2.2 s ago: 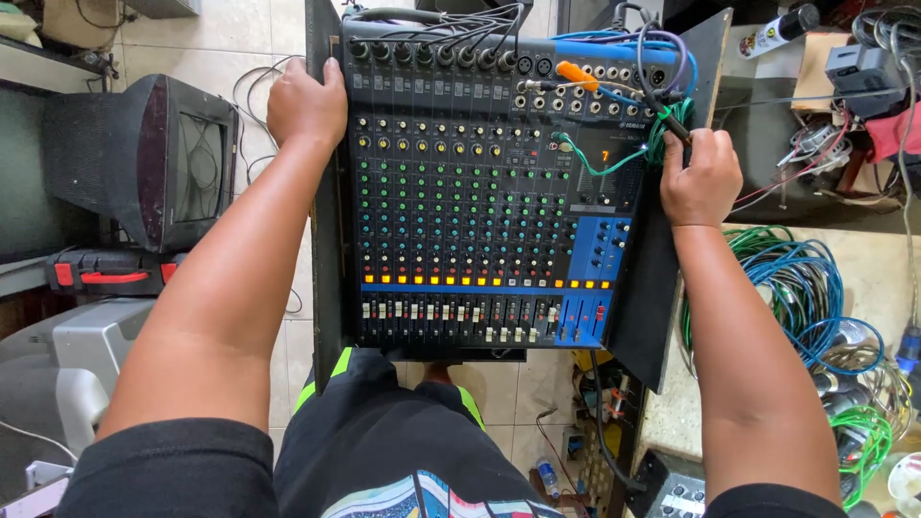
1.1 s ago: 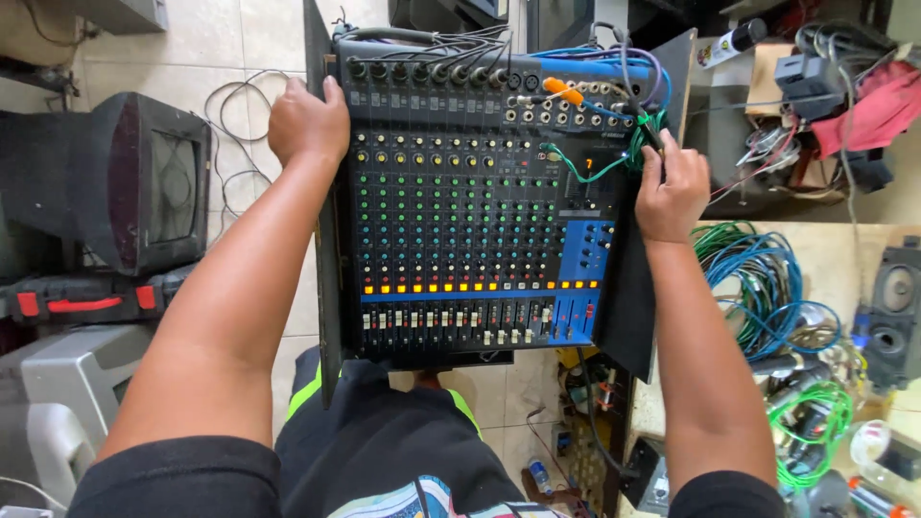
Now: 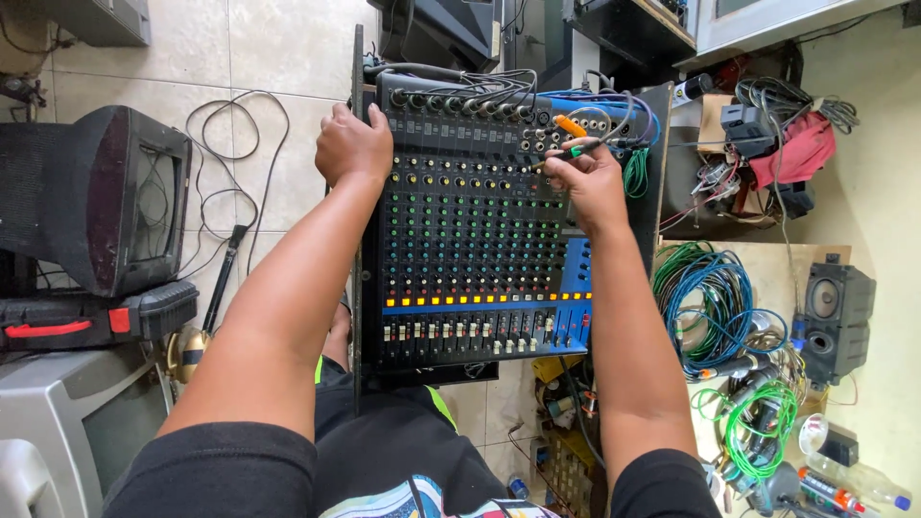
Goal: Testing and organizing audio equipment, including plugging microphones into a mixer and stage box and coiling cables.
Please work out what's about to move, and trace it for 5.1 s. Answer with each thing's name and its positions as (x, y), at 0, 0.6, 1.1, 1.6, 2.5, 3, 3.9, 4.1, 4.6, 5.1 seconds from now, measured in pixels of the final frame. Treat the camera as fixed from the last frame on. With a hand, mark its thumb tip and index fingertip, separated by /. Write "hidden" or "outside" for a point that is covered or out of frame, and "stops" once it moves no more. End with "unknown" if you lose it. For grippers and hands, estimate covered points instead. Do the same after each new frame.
black audio cable with green-ringed jack plug: (578, 150) (559, 140) hidden hidden hidden (540, 141) (540, 141) (540, 141) hidden hidden
right hand: (547, 160)/(565, 143) (539, 144)/(549, 144) (533, 147)/(543, 170) (504, 354)/(506, 340) (499, 340)/(501, 328) (508, 329)/(509, 327) (522, 162)/(523, 165) (553, 191)/(550, 183) (507, 347)/(508, 330) (505, 344)/(507, 330)

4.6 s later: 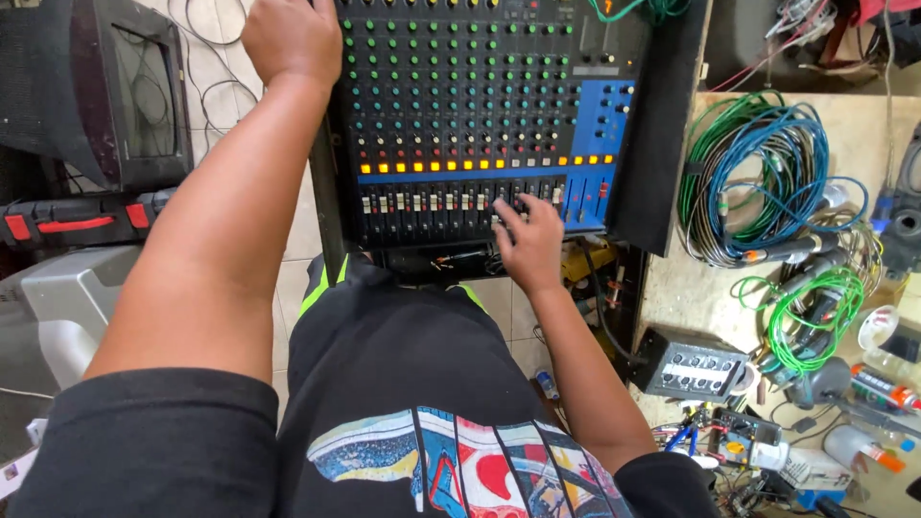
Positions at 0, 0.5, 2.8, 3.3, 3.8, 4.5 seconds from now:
left hand: outside/(307, 15) (307, 0)/(308, 14) unknown
right hand: (498, 223)/(499, 203) (499, 222)/(500, 206) (433, 193)/(428, 190) (437, 193)/(425, 193) (444, 207)/(429, 212) (521, 289)/(515, 288)

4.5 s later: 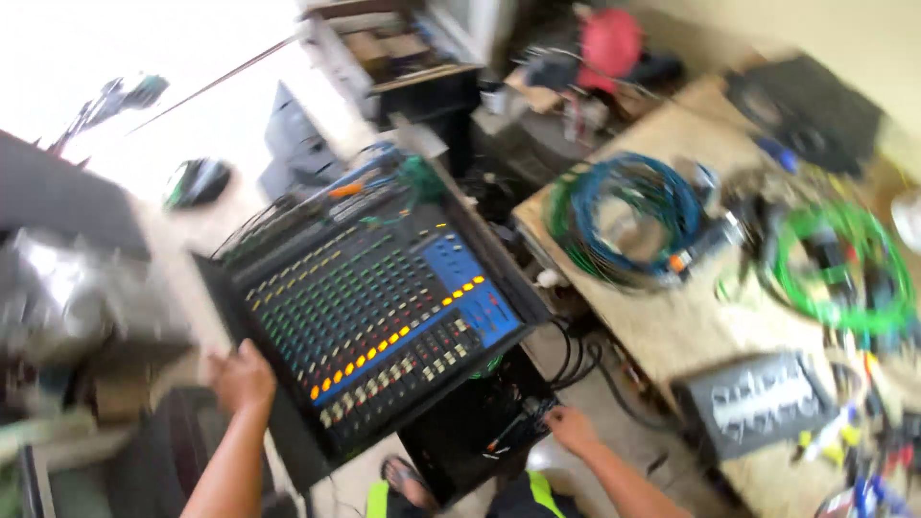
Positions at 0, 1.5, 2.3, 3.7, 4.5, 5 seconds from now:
left hand: (243, 344)/(224, 353) (252, 358)/(238, 375) (254, 359)/(236, 375) (253, 358)/(240, 374) (248, 361)/(231, 382) (260, 366)/(250, 372)
right hand: (546, 416)/(545, 421) (430, 384)/(424, 372) (428, 384)/(422, 368) (434, 389)/(423, 369) (445, 382)/(426, 370) (447, 393)/(435, 378)

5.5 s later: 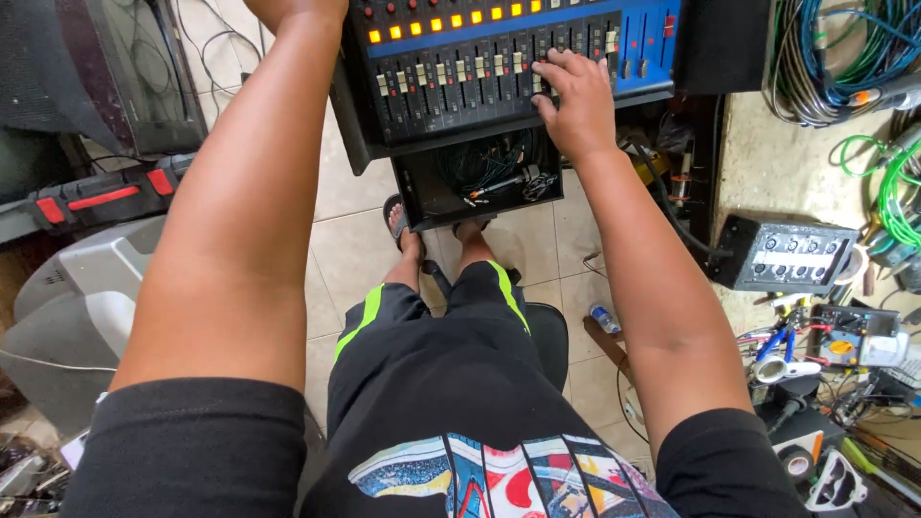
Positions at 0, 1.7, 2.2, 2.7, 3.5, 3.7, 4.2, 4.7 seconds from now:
microphone with coiled blue cable: (501, 176) (482, 179) (484, 166) (515, 151) (494, 178) (494, 179) (496, 178) (492, 199)
right hand: (535, 95)/(534, 64) (446, 204)/(449, 190) (459, 201)/(467, 180) (527, 178)/(530, 165) (487, 209)/(492, 199) (489, 213)/(490, 202) (510, 155)/(522, 159) (505, 170)/(506, 164)

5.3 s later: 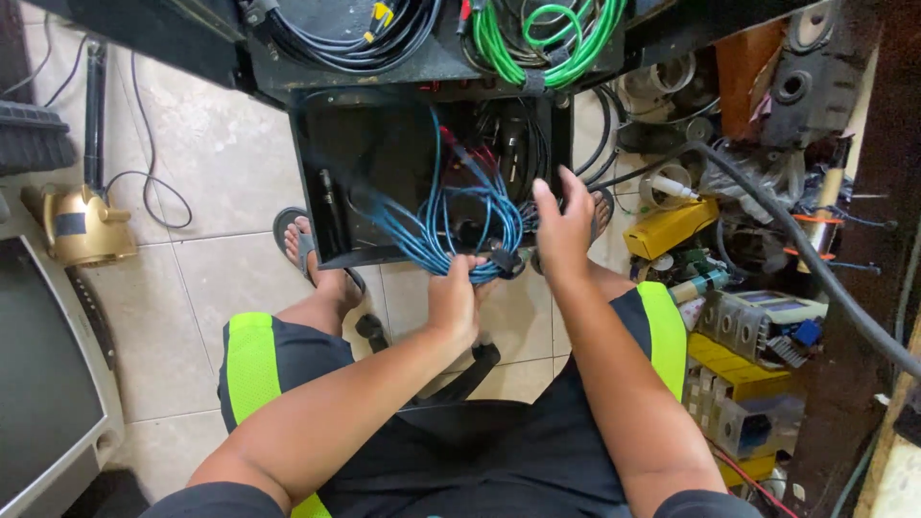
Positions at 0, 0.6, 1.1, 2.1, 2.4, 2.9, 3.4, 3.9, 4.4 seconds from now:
microphone with coiled blue cable: (458, 223) (445, 364) (471, 453) (439, 464) outside outside outside outside outside
left hand: (475, 259)/(476, 263) (415, 445)/(415, 443) (412, 503)/(410, 475) (465, 478)/(448, 423) outside/(432, 498) outside outside outside outside
right hand: (527, 190)/(543, 178) (490, 349)/(463, 343) (501, 444)/(479, 415) outside outside outside outside outside outside

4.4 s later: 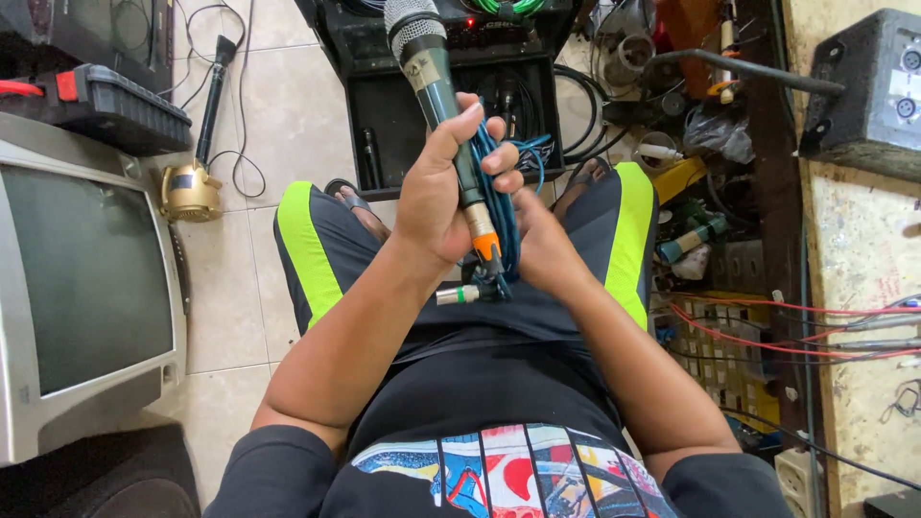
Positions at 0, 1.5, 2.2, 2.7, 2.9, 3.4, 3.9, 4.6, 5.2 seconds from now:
microphone with coiled blue cable: (460, 144) (315, 134) (462, 218) (464, 159) (434, 145) outside outside (573, 38) (639, 63)
left hand: (473, 111)/(466, 102) (334, 162)/(332, 138) (464, 196)/(479, 195) (465, 120)/(470, 124) (450, 102)/(446, 96) (421, 61)/(410, 27) (506, 24)/outside (581, 104)/(576, 74) (644, 126)/(649, 94)
right hand: (485, 235)/(490, 215) (670, 239)/(653, 237) (475, 264)/(497, 291) (532, 200)/(544, 225) (546, 183)/(556, 202) (673, 49)/(630, 62) (868, 11)/outside outside outside

